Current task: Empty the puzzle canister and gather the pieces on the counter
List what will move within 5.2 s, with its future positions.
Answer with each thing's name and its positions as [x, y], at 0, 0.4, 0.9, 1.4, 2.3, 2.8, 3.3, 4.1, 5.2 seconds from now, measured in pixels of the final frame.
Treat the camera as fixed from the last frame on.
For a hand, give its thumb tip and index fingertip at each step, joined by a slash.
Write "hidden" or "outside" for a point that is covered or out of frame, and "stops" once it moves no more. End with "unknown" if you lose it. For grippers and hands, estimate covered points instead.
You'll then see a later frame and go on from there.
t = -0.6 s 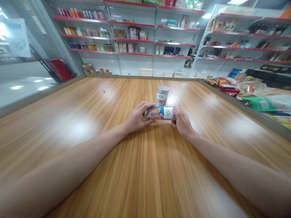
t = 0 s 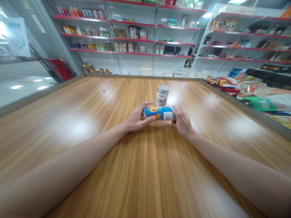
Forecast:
blue cartoon puzzle canister: [160, 113] [160, 113] [158, 116] [159, 114] [161, 113] [161, 113] [161, 115] [165, 116] [173, 95]
left hand: [155, 119]/[153, 106] [156, 123]/[155, 106] [156, 125]/[157, 111] [157, 123]/[154, 104] [156, 123]/[155, 106] [156, 120]/[153, 106] [157, 125]/[156, 109] [158, 127]/[167, 117] unknown
right hand: [175, 107]/[171, 114] [175, 106]/[173, 116] [172, 109]/[168, 115] [172, 109]/[169, 113] [175, 107]/[170, 113] [175, 106]/[172, 115] [177, 105]/[173, 117] [181, 104]/[172, 112] [167, 104]/[173, 100]

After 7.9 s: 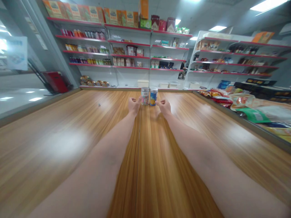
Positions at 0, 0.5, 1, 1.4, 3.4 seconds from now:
blue cartoon puzzle canister: [153, 97] [153, 98] [157, 108] [160, 119] [159, 123]
teal and white puzzle canister: [145, 96] [145, 97] [147, 108] [147, 119] [147, 124]
round silver canister lid: [145, 88] [145, 90] [147, 100] [147, 109] [147, 111]
right hand: [156, 101]/[160, 102] [150, 102]/[151, 100] [152, 111]/[152, 109] [154, 131]/[155, 115] [159, 147]/[183, 120]

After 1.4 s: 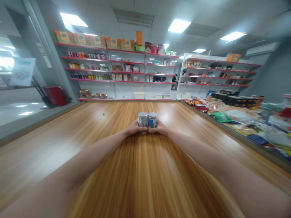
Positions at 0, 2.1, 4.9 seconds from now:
teal and white puzzle canister: [143, 122] [143, 124] [145, 128]
left hand: [147, 129]/[147, 122] [146, 131]/[133, 118] [153, 137]/[149, 130]
right hand: [148, 130]/[149, 119] [150, 136]/[163, 118] [180, 154]/[183, 134]

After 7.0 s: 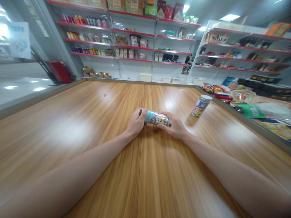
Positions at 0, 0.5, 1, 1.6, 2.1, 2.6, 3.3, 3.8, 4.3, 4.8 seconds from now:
teal and white puzzle canister: [157, 119] [164, 111] [164, 117] [161, 118] [168, 117] [165, 120] [167, 118] [166, 116] stops
round silver canister lid: [144, 116] [138, 117] [135, 120] stops
pile of colorful puzzle pieces: hidden hidden hidden hidden [149, 132] [152, 137] [158, 145] stops
left hand: [148, 109]/[148, 114] [144, 115]/[143, 114] [148, 113]/[161, 120] [151, 121]/[158, 123] [155, 121]/[160, 125] unknown
right hand: [159, 126]/[159, 114] [168, 117]/[169, 110] [170, 118]/[171, 109] [160, 123]/[159, 117] [168, 119]/[168, 118] [164, 121]/[164, 119] [167, 116]/[166, 118] [163, 116]/[166, 114] [164, 115]/[167, 113] [169, 112]/[168, 112]

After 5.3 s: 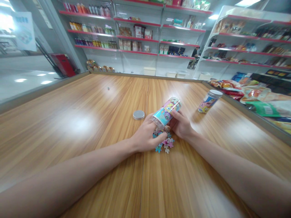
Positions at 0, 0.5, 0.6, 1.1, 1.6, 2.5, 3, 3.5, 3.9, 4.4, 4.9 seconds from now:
teal and white puzzle canister: [166, 113] [166, 114] [166, 113] [164, 113] [162, 114] [171, 107] [178, 105] stops
pile of colorful puzzle pieces: [164, 141] [164, 141] [164, 141] [164, 141] [164, 141] [162, 139] [163, 140] [159, 138] [156, 136] [154, 135] [154, 134]
left hand: [165, 134]/[168, 121] [166, 131]/[169, 122] [165, 128]/[169, 120] [159, 119]/[161, 118] [153, 113]/[152, 116] [156, 126]/[161, 127] [167, 141]/[167, 128] [158, 128]/[164, 122] [155, 129]/[164, 118] [151, 130]/[161, 118] [151, 128]/[159, 118]
right hand: [172, 110]/[167, 111] [173, 115]/[166, 111] [174, 113]/[168, 109] [174, 112]/[170, 108] [169, 116]/[169, 115] [166, 116]/[172, 108] [174, 114]/[183, 101] [154, 138]/[157, 116] [151, 154]/[152, 119] [151, 144]/[150, 124] [152, 143]/[149, 129]

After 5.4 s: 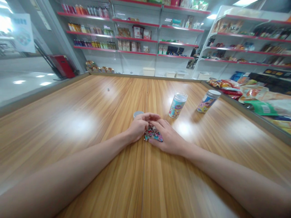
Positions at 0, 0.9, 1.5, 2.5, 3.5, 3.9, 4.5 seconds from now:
pile of colorful puzzle pieces: [153, 134] [154, 139] [154, 139] [156, 139] [156, 147] [156, 144] [156, 144]
left hand: [148, 130]/[159, 118] [154, 122]/[161, 121] [152, 122]/[159, 120] [156, 124]/[161, 125] [149, 119]/[155, 119] [150, 119]/[156, 119] [152, 121]/[157, 121]
right hand: [152, 141]/[149, 126] [150, 141]/[148, 134] [149, 155]/[146, 131] [152, 142]/[156, 138] [159, 170]/[145, 132] [157, 161]/[148, 138] [162, 153]/[158, 150]

